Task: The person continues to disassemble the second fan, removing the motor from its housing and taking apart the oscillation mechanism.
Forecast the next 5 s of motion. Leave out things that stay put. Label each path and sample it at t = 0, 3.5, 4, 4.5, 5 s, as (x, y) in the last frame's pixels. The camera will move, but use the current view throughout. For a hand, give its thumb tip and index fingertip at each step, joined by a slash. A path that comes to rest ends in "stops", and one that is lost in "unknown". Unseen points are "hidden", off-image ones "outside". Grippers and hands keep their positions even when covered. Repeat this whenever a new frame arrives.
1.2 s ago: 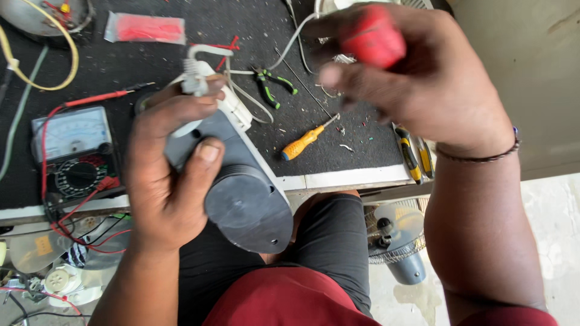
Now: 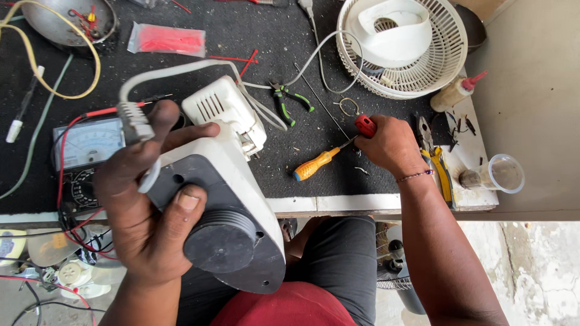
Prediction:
red-handled screwdriver: (364, 127) (92, 20) outside outside outside
white fan motor body with grey bottom plate: (217, 195) hidden hidden (135, 101) (186, 166)
right hand: (360, 143)/(367, 137) (103, 39)/(112, 29) (80, 20)/(93, 15) outside (308, 43)/(321, 35)

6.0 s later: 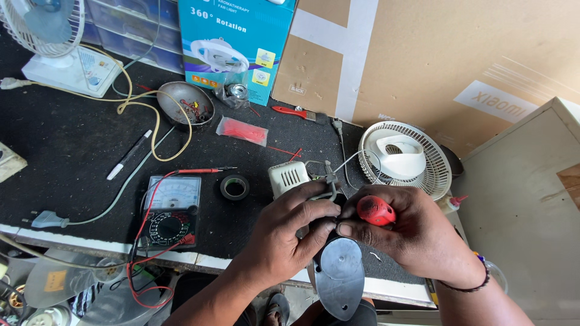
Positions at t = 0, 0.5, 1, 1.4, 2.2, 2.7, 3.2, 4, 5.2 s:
red-handled screwdriver: (374, 210) (413, 214) (437, 239) (426, 235) (471, 235) (483, 241) (474, 239) (457, 272) (414, 272)
left hand: (330, 225)/(335, 213) (329, 228)/(332, 217) (332, 223)/(333, 214) (333, 223)/(333, 214) (332, 225)/(331, 213) (332, 226)/(331, 213) (335, 229)/(332, 211) (336, 239)/(333, 215) (341, 232)/(339, 207)
right hand: (339, 236)/(348, 230) (379, 241)/(395, 221) outside/(561, 292) (575, 280)/(541, 282) (531, 253)/(494, 216) (473, 236)/(504, 227) (501, 234)/(505, 230) (510, 288)/(449, 263) (389, 313)/(396, 260)

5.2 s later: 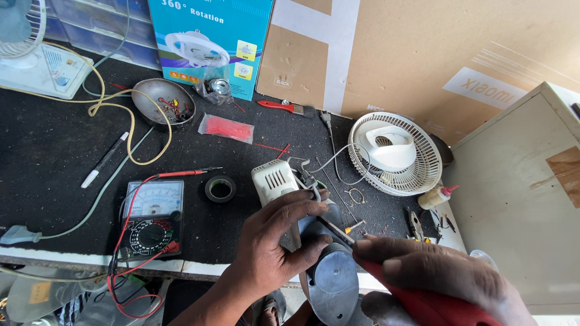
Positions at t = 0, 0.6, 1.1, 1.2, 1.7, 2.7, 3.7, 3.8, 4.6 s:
red-handled screwdriver: (403, 285) (426, 273) (426, 260) (426, 255) (423, 299) (421, 239) (421, 235) (476, 223) (408, 233)
white fan motor body with grey bottom plate: (322, 249) (324, 248) (326, 248) (326, 249) (324, 251) (323, 243) (330, 245) (329, 247) (335, 242)
left hand: (326, 240)/(324, 214) (325, 232)/(327, 206) (325, 228)/(328, 206) (324, 228)/(328, 205) (323, 228)/(325, 206) (320, 224)/(322, 203) (324, 224)/(327, 204) (324, 224)/(327, 203) (325, 210)/(329, 184)
right hand: outside/(383, 274) outside/(464, 286) (428, 315)/(464, 236) (431, 312)/(502, 228) outside/(455, 235) (451, 304)/(406, 223) (398, 268)/(439, 190) (486, 268)/(487, 246) (403, 241)/(415, 234)

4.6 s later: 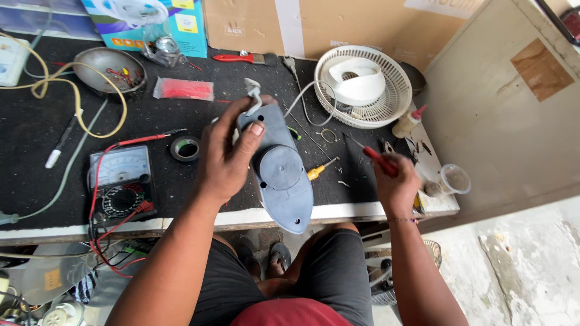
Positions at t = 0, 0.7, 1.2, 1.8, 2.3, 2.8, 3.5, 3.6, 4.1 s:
white fan motor body with grey bottom plate: (278, 160) (281, 156) (284, 155) (287, 162) (287, 157) (281, 161) (264, 187) (256, 192) (244, 215)
round white plastic fan base: (354, 81) (354, 81) (354, 81) (356, 76) (365, 64) (373, 53) (271, 79) (261, 81) (239, 133)
left hand: (259, 129)/(264, 106) (268, 121)/(276, 94) (268, 117)/(282, 107) (269, 105)/(279, 114) (273, 104)/(276, 113) (275, 95)/(261, 95) (243, 106)/(253, 99) (228, 113)/(238, 107) (197, 186)/(210, 167)
right hand: (375, 168)/(385, 159) (340, 160)/(345, 140) (293, 90)/(285, 64) (355, 82)/(363, 62) (354, 99)/(361, 71) (387, 93)/(407, 59) (317, 142)/(310, 93) (342, 121)/(338, 68) (280, 82)/(286, 82)

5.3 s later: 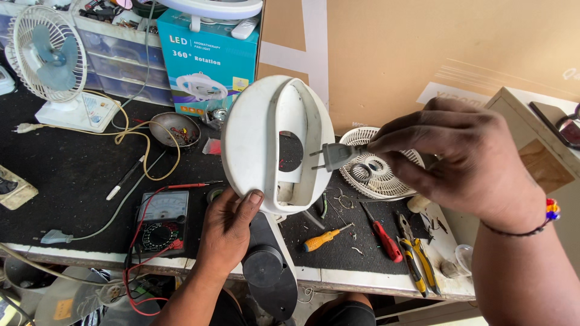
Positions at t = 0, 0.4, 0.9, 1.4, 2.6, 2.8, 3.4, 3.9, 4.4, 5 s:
white fan motor body with grey bottom plate: (266, 254) (269, 257) (270, 260) (270, 262) (277, 262) (277, 260) (284, 264) (287, 253) (289, 256) (298, 257)
round white plastic fan base: (277, 145) (276, 137) (282, 139) (280, 136) (297, 141) (288, 136) (319, 140) (377, 135) (365, 142) (349, 154)
grey power cord with plug: (335, 156) (315, 180) (301, 187) (298, 193) (332, 272) (325, 267) (331, 276) (307, 178) (296, 198) (297, 201)
left hand: (257, 201)/(264, 189) (260, 203)/(266, 191) (266, 207)/(269, 199) (263, 207)/(267, 201) (264, 213)/(263, 192) (265, 210)/(263, 191) (287, 220)/(279, 204) (292, 211)/(282, 169) (312, 219)/(288, 173) (303, 204)/(301, 196)
right hand: (378, 157)/(375, 153) (348, 178)/(341, 175) (313, 186)/(314, 182) (311, 200)/(318, 198) (306, 212)/(312, 221) (307, 217)/(301, 202) (275, 220)/(288, 192) (355, 194)/(347, 157) (396, 206)/(370, 154) (376, 203)/(359, 158)

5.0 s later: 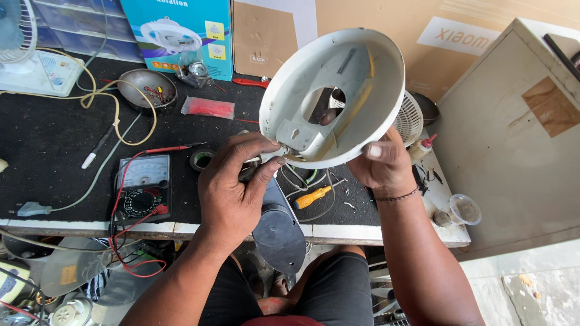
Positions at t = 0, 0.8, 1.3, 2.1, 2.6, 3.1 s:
white fan motor body with grey bottom plate: (275, 217) (259, 211) (261, 208) (267, 211) (267, 203) (271, 199)
round white plastic fan base: (332, 100) (403, 74) (364, 78) (291, 85) (258, 58) (263, 60)
grey power cord with plug: (270, 156) (229, 155) (212, 150) (215, 152) (207, 150) (203, 147)
left hand: (278, 160)/(275, 150) (256, 169)/(219, 133) (242, 151)/(195, 106) (257, 147)/(204, 107) (250, 142)/(229, 124) (259, 139)/(234, 125)
right hand: (363, 154)/(344, 103) (448, 85)/(423, 66) unknown

